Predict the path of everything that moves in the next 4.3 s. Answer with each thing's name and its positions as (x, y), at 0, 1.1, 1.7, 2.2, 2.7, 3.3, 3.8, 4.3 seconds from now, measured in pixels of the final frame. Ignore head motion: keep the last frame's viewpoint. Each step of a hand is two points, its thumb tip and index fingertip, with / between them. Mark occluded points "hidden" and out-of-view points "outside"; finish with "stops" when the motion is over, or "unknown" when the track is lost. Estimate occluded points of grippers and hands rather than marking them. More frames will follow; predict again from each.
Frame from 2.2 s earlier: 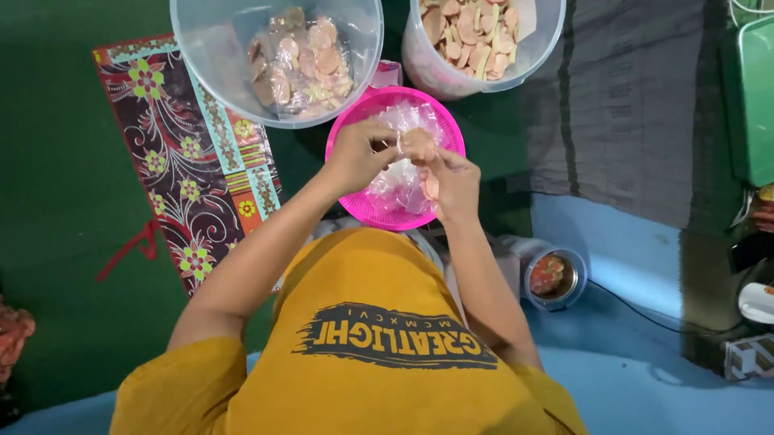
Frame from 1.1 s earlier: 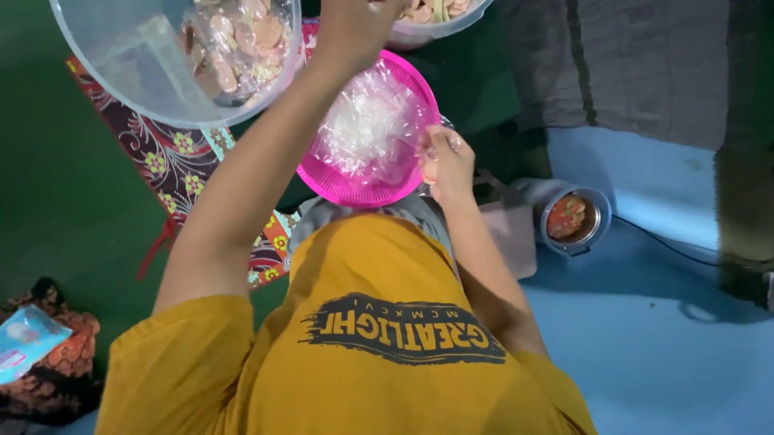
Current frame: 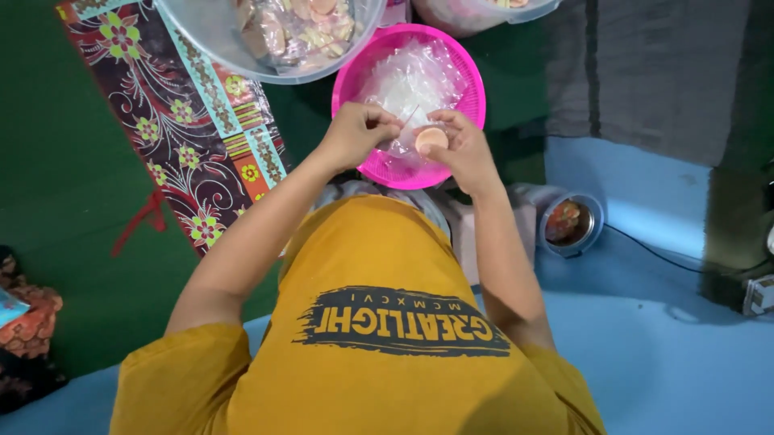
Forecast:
small clear plastic bag: (418, 134) (416, 134) (414, 127) (504, 102) (418, 83) hidden hidden hidden
pink sausage slice: (431, 141) hidden (419, 131) hidden hidden hidden hidden hidden
small clear plastic bag: hidden hidden hidden hidden hidden hidden outside (359, 138)
left hand: (399, 129)/(400, 127) (387, 133)/(408, 129) (413, 136)/(401, 131) outside unknown
right hand: (419, 150)/(430, 116) (429, 124)/(432, 120) (434, 129)/(436, 117) (521, 124)/(521, 123) (412, 109)/(403, 85) (432, 146)/(432, 143) (383, 68)/(402, 36) (361, 139)/(364, 131)

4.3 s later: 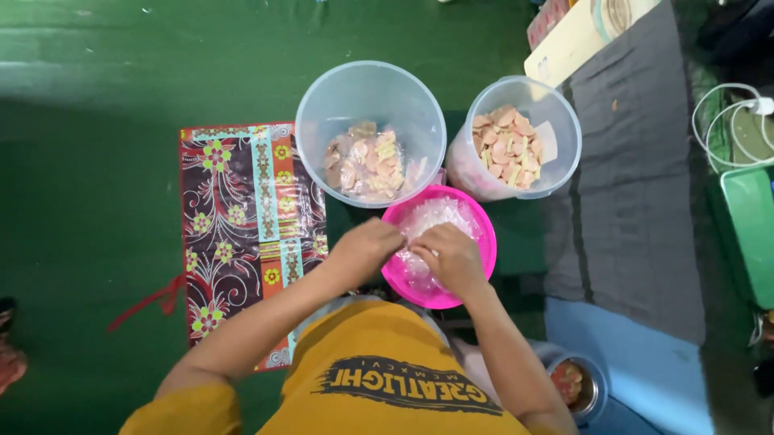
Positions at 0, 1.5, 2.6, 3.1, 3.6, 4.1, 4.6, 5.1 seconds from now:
small clear plastic bag: (408, 248) (415, 237) (478, 262) (535, 245) (492, 216) hidden hidden hidden
pink sausage slice: hidden (423, 241) (479, 260) (522, 200) hidden hidden hidden hidden
left hand: (402, 246)/(406, 242) (415, 239)/(407, 238) (480, 260)/(483, 250) (523, 203)/(522, 203) unknown
right hand: (409, 249)/(412, 244) (441, 243)/(439, 235) (496, 261)/(494, 255) (542, 271)/(542, 267) (475, 249)/(475, 248) (443, 261)/(451, 246) (458, 265)/(459, 257) (436, 223)/(444, 212)

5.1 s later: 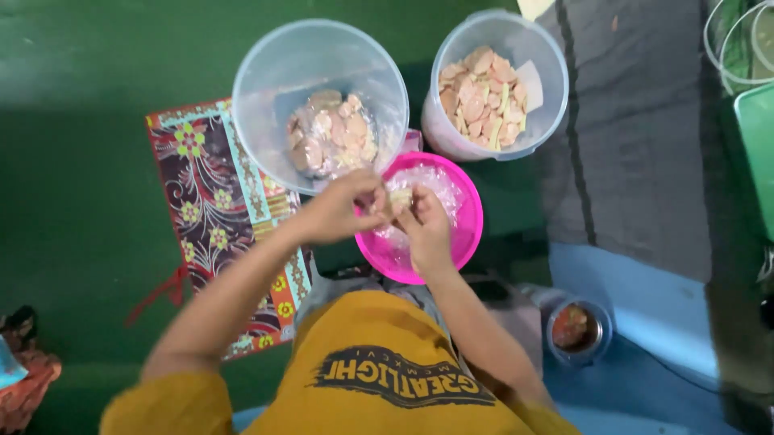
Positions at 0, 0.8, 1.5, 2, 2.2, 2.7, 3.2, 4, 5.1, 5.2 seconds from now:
small clear plastic bag: (395, 203) (365, 264) (370, 245) (519, 95) (525, 90) (408, 205) hidden hidden hidden hidden
bunch of pale yellow food sticks: (398, 201) (388, 225) (380, 243) (521, 100) (494, 109) hidden hidden hidden hidden hidden
small clear plastic bag: hidden hidden hidden hidden hidden hidden hidden (365, 121) (442, 253) (426, 255)
bunch of pale yellow food sticks: hidden hidden hidden hidden hidden hidden hidden (365, 127) (456, 268) (452, 268)
left hand: (386, 218)/(381, 202) (368, 269)/(360, 267) (345, 253)/(342, 241) (379, 249)/(374, 246) (368, 257)/(364, 260) (319, 220)/(314, 223) (334, 148)/(349, 140) (357, 149)/(349, 137) (401, 236)/(401, 237) (405, 242)/(405, 243)
right hand: (396, 206)/(405, 190) (363, 261)/(370, 263) (385, 247)/(389, 240) (550, 106)/(550, 102) (556, 78)/(550, 77) (404, 232)/(398, 219) (444, 266)/(447, 253) (393, 189)/(419, 150) (468, 252)/(471, 243) (444, 260)/(443, 243)

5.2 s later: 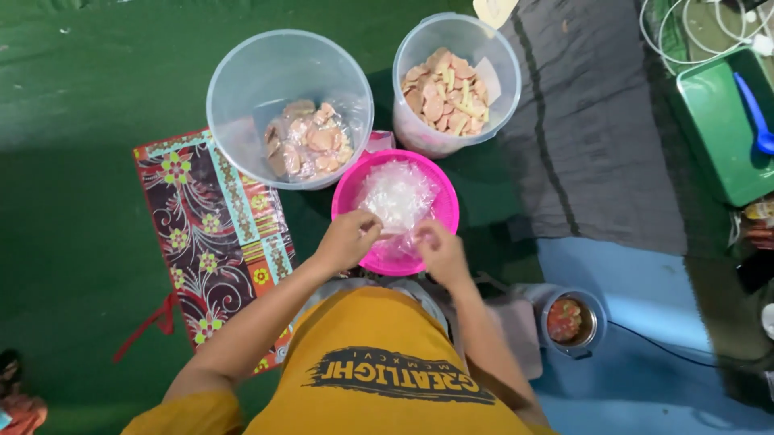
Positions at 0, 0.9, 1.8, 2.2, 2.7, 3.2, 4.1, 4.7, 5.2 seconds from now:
small clear plastic bag: (403, 239) (380, 239) (413, 223) (467, 103) (429, 172) (394, 234) (417, 236) (432, 208) (474, 95)
bunch of pale yellow food sticks: (429, 251) (395, 254) (419, 239) (415, 240) (409, 241) (403, 241) (423, 220) (435, 206) (481, 94)
left hand: (380, 226)/(381, 228) (368, 229)/(365, 231) (373, 190)/(371, 185) (370, 201)/(371, 196) (330, 230)/(332, 223) (371, 238)/(367, 216) (411, 235)/(409, 236) (408, 205)/(409, 198) (361, 211)/(359, 207)
right hand: (421, 244)/(418, 228) (377, 228)/(380, 234) (423, 189)/(416, 190) (491, 94)/(487, 88) (438, 140)/(437, 128) (412, 223)/(416, 196) (421, 229)/(420, 231) (437, 215)/(434, 207) (493, 100)/(486, 105)

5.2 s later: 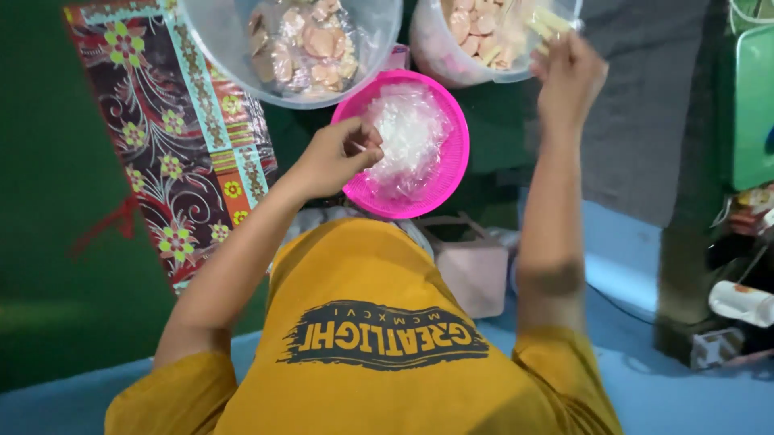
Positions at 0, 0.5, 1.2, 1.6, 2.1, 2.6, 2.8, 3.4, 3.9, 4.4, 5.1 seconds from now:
small clear plastic bag: hidden hidden hidden hidden (376, 115) (344, 159) (346, 141) (366, 155) (471, 167) (409, 127) hidden
pink sausage slice: hidden hidden hidden hidden hidden hidden (336, 127) (375, 157) (478, 67) hidden hidden
left hand: (379, 153)/(377, 148) (299, 172)/(299, 168) (279, 21)/(279, 19) (299, 15)/(296, 7) (365, 112)/(367, 115) (331, 158)/(338, 160) (329, 161)/(342, 161) (363, 164)/(354, 158) (470, 60)/(458, 71) outside (289, 16)/(295, 0)
right hand: (562, 37)/(548, 41) (566, 19)/(557, 26) (392, 173)/(405, 153) (419, 195)/(420, 189) (378, 132)/(384, 117) (349, 167)/(357, 177) (353, 162)/(359, 152) (387, 159)/(389, 152) (474, 164)/(480, 165) (400, 150)/(394, 119) (424, 192)/(424, 180)

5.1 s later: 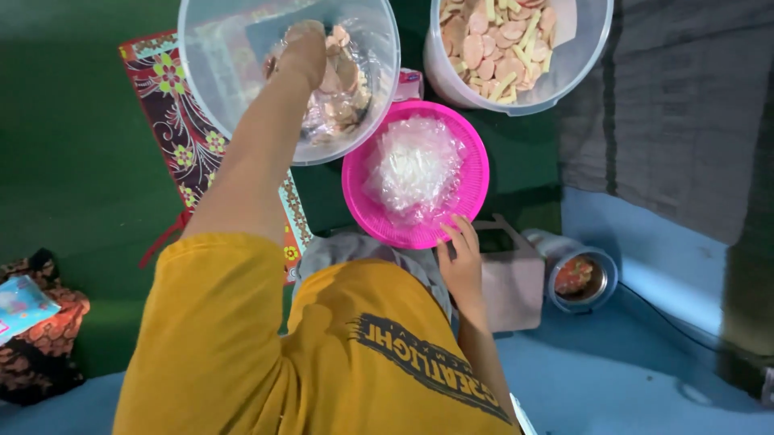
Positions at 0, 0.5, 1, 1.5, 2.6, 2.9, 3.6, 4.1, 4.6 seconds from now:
small clear plastic bag: hidden (333, 98) (381, 207) (416, 247) (452, 203) (529, 155) (571, 85) (581, 86) (409, 190)
bunch of sausage slices and pale sticks: hidden (337, 102) (383, 207) (428, 255) (458, 220) (483, 176) (547, 64) hidden hidden
left hand: (306, 61)/(312, 43) (321, 106)/(329, 86) (346, 192)/(345, 189) (394, 226)/(393, 224) (417, 201)/(421, 181) (400, 211)/(405, 197) (343, 236)/(347, 231) (344, 235)/(348, 231) (349, 236)/(353, 224)
right hand: (441, 240)/(440, 227) (390, 190)/(418, 144) (406, 182)/(400, 184) (424, 221)/(433, 208) (465, 193)/(460, 184) (549, 113)/(545, 116) (574, 48)/(572, 45) (572, 47)/(574, 51) (420, 194)/(416, 186)

